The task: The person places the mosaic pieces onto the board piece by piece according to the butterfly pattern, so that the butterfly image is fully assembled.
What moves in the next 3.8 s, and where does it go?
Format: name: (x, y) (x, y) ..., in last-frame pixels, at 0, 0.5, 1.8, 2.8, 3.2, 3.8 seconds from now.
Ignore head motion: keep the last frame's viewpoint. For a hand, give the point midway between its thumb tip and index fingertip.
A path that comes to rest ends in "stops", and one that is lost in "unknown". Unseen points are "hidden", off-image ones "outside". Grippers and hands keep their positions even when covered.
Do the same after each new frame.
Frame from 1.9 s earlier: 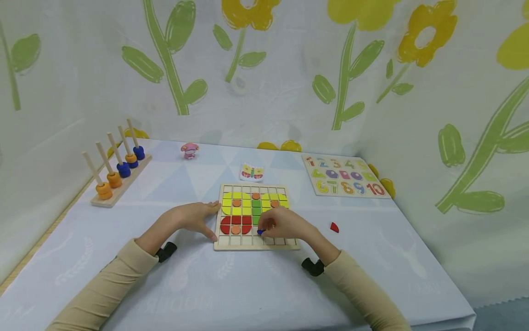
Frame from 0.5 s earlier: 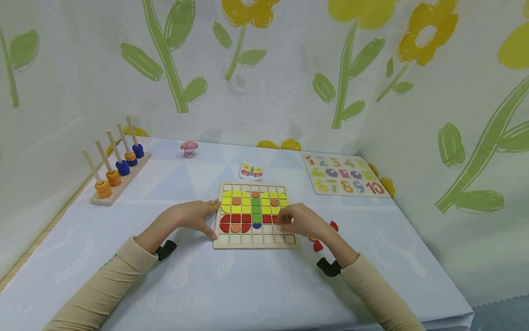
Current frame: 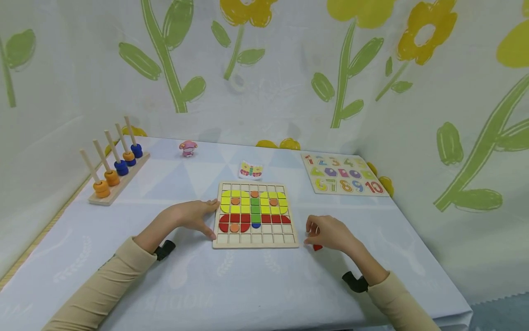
red quarter-circle mosaic piece: (317, 246) (318, 242) (272, 228) (267, 227) stops
right hand: (306, 240) (316, 245) (271, 232) (266, 230) (285, 230) (309, 238)

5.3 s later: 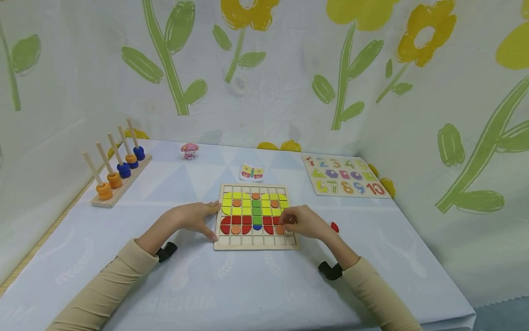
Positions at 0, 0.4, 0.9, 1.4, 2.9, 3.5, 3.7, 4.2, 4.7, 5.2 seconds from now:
red quarter-circle mosaic piece: (335, 227) (335, 227) hidden hidden (336, 234) (335, 234) (335, 233) (337, 233) (324, 229) (301, 227)
right hand: (279, 228) (279, 229) (300, 225) (325, 225) (334, 235) (334, 237) (335, 237) (335, 237) (322, 231) (301, 227)

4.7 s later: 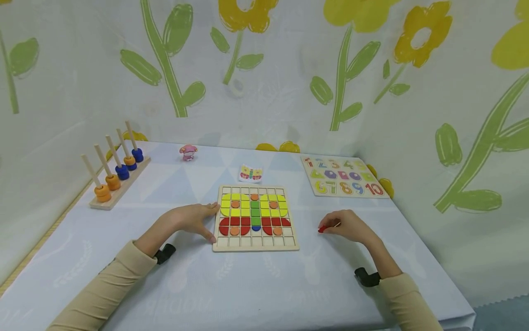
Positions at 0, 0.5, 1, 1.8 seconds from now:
red quarter-circle mosaic piece: (322, 229) (300, 227) (288, 229) hidden
right hand: (321, 231) (299, 228) (287, 229) unknown

